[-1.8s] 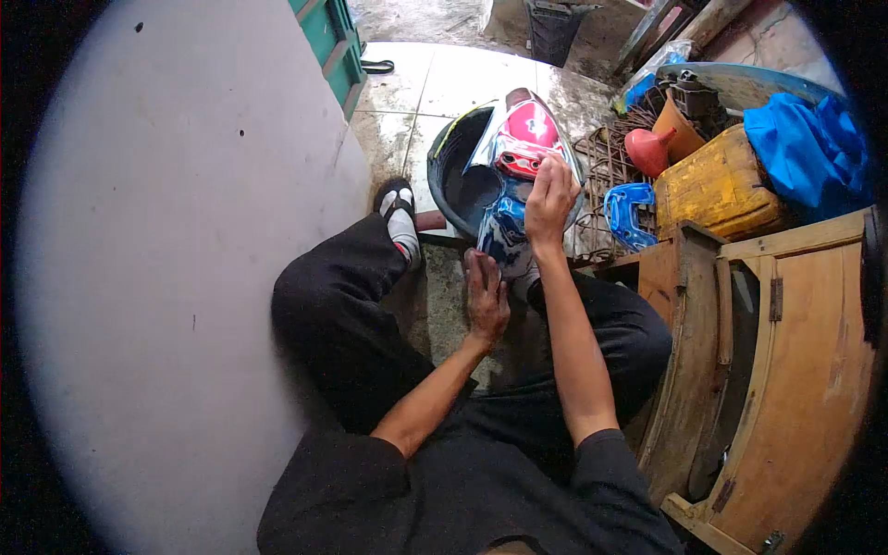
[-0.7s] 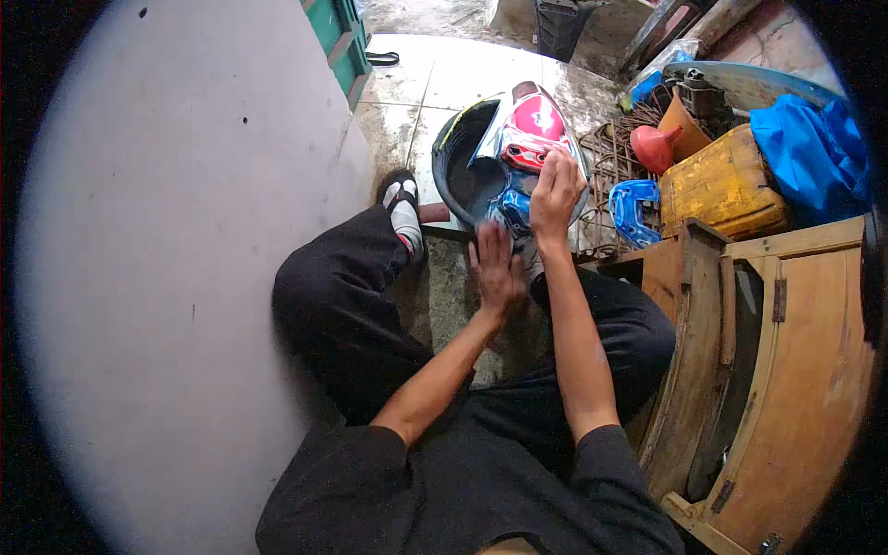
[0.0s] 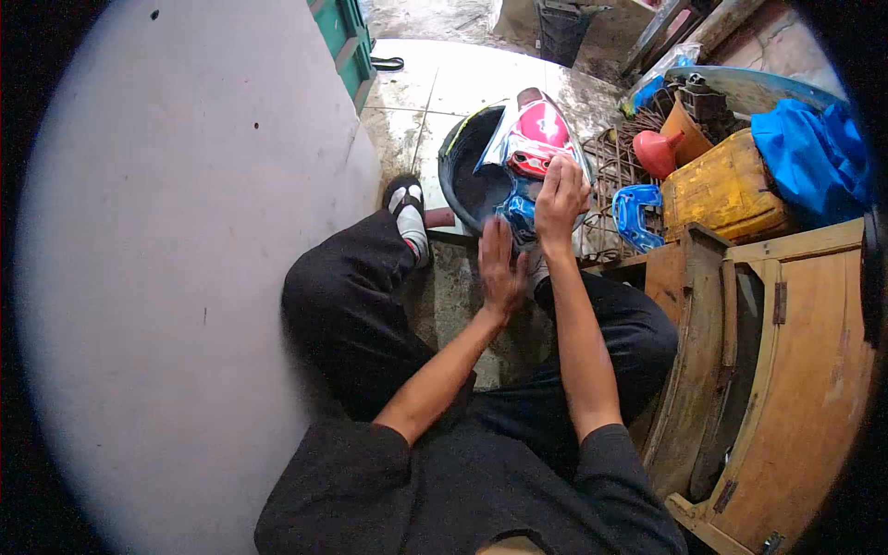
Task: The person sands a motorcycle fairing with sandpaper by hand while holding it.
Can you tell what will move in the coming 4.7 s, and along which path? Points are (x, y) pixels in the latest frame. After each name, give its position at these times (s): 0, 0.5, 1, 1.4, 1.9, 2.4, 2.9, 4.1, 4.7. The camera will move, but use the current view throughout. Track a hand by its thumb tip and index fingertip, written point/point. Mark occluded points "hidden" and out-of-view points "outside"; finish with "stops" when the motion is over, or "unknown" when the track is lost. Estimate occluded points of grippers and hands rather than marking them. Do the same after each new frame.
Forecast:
small grey piece of sandpaper: (495, 226) (493, 238) (489, 247) (493, 216) (498, 209) (495, 198) (500, 228) (503, 244) (499, 225)
left hand: (525, 251)/(501, 219) (513, 260)/(501, 231) (509, 267)/(496, 240) (517, 242)/(503, 209) (522, 239)/(505, 206) (514, 221)/(504, 190) (526, 254)/(512, 222) (523, 265)/(513, 235) (522, 250)/(509, 217)
right hand: (554, 162)/(554, 155) (555, 163)/(555, 157) (557, 163)/(554, 157) (551, 161)/(556, 157) (528, 165)/(553, 148) (531, 165)/(546, 151) (537, 162)/(547, 149) (545, 163)/(548, 155) (547, 161)/(549, 152)

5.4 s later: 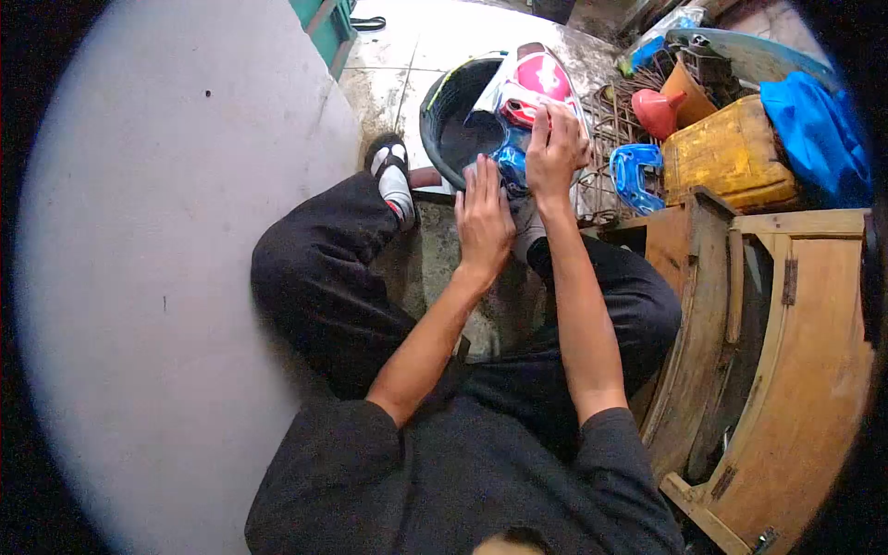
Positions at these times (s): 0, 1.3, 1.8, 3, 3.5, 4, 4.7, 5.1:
small grey piece of sandpaper: (479, 171) (489, 195) (483, 181) (482, 173) (492, 191) (487, 186) (487, 179) (490, 188)
left hand: (502, 193)/(490, 160) (497, 229)/(499, 191) (503, 216)/(495, 179) (494, 215)/(493, 166) (494, 232)/(503, 188) (499, 229)/(502, 183) (504, 220)/(500, 175) (502, 228)/(501, 185)

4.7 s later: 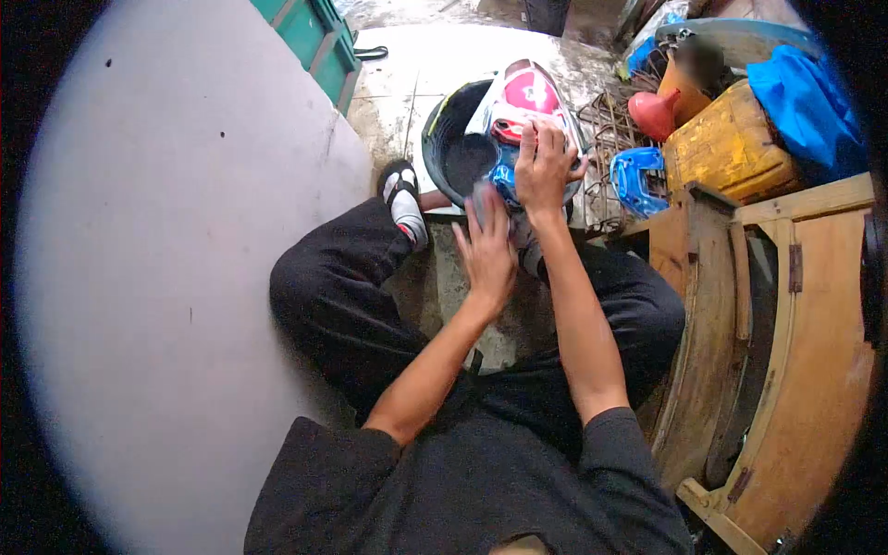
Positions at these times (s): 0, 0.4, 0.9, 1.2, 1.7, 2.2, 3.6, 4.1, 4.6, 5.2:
small grey piece of sandpaper: (484, 197) (489, 206) (488, 199) (481, 191) (495, 218) (475, 176) (477, 222) (478, 207) (481, 221) (470, 232)
left hand: (504, 235)/(496, 192) (504, 243)/(499, 202) (513, 240)/(504, 201) (507, 226)/(489, 184) (513, 244)/(502, 208) (498, 201)/(483, 168) (501, 245)/(482, 215) (506, 230)/(489, 199) (505, 241)/(487, 212) (497, 248)/(475, 222)

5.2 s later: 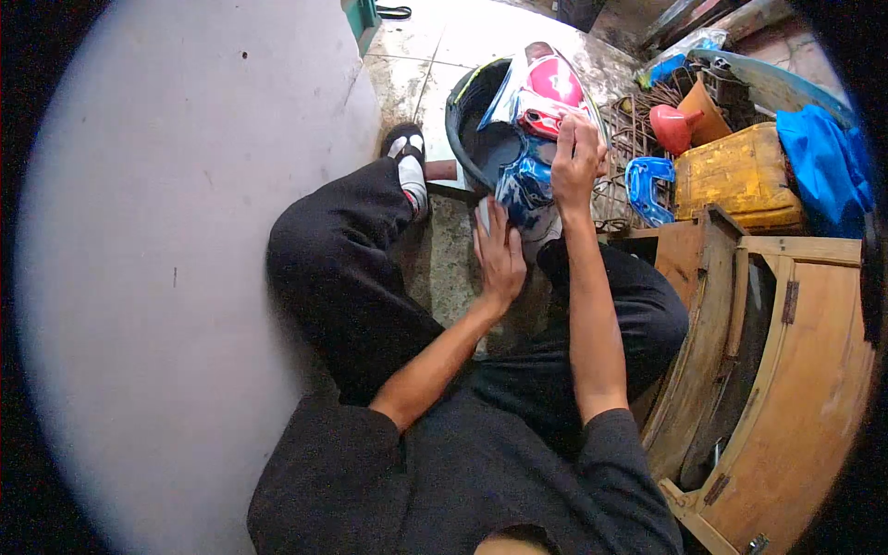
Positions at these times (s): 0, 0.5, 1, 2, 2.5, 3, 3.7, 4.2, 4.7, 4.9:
small grey piece of sandpaper: (487, 211) (497, 184) (499, 182) (497, 181) (498, 180) (496, 191) (499, 176) (502, 184) (498, 196) (502, 159)
left hand: (512, 231)/(494, 201) (503, 189)/(493, 175) (501, 182)/(493, 170) (492, 175)/(503, 174) (494, 182)/(503, 170) (511, 209)/(500, 185) (516, 199)/(509, 167) (515, 205)/(510, 175) (515, 216)/(507, 184) (519, 178)/(512, 150)

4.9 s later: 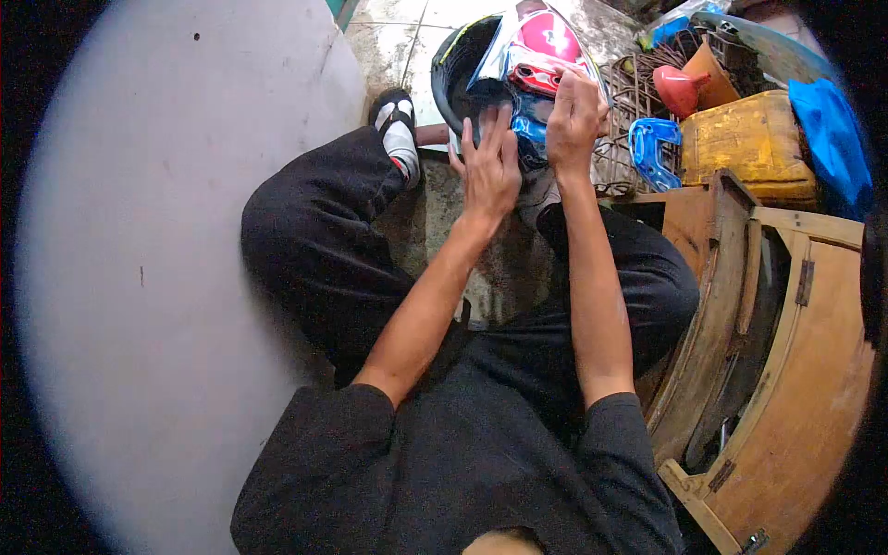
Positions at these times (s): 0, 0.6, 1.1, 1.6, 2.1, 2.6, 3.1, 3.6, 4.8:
small grey piece of sandpaper: (493, 118) (493, 165) (499, 158) (502, 148) (503, 129) (504, 117) (499, 141) (494, 162) (492, 160)
left hand: (512, 138)/(504, 108) (514, 192)/(504, 157) (511, 184)/(502, 148) (517, 177)/(508, 140) (517, 158)/(510, 122) (515, 143)/(507, 107) unknown

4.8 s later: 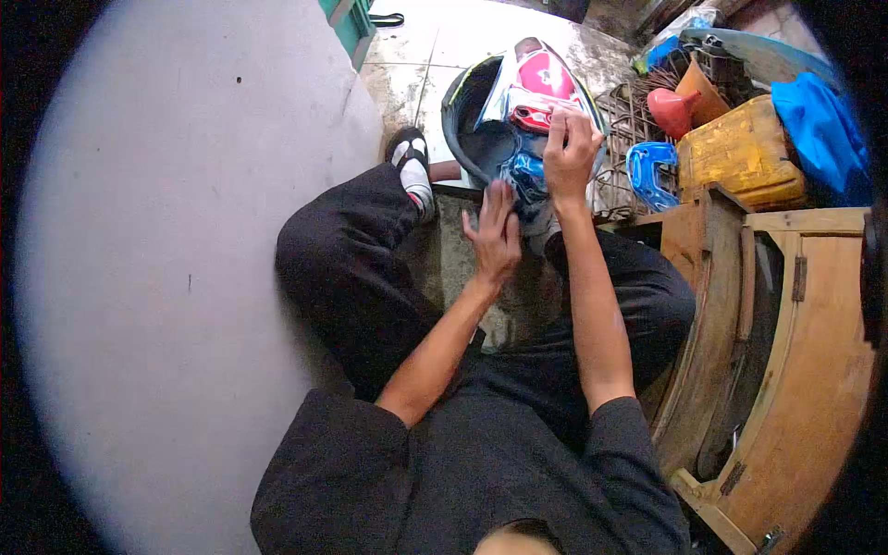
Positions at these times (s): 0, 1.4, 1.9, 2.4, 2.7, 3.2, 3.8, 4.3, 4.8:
small grey piece of sandpaper: (498, 193) (497, 195) (496, 188) (502, 183) (496, 200) (499, 205) (498, 162) (498, 160) (495, 168)
left hand: (513, 217)/(504, 184) (519, 216)/(502, 186) (515, 209)/(503, 179) (519, 207)/(507, 176) (515, 220)/(502, 189) (515, 223)/(508, 191) (513, 184)/(503, 154) stops

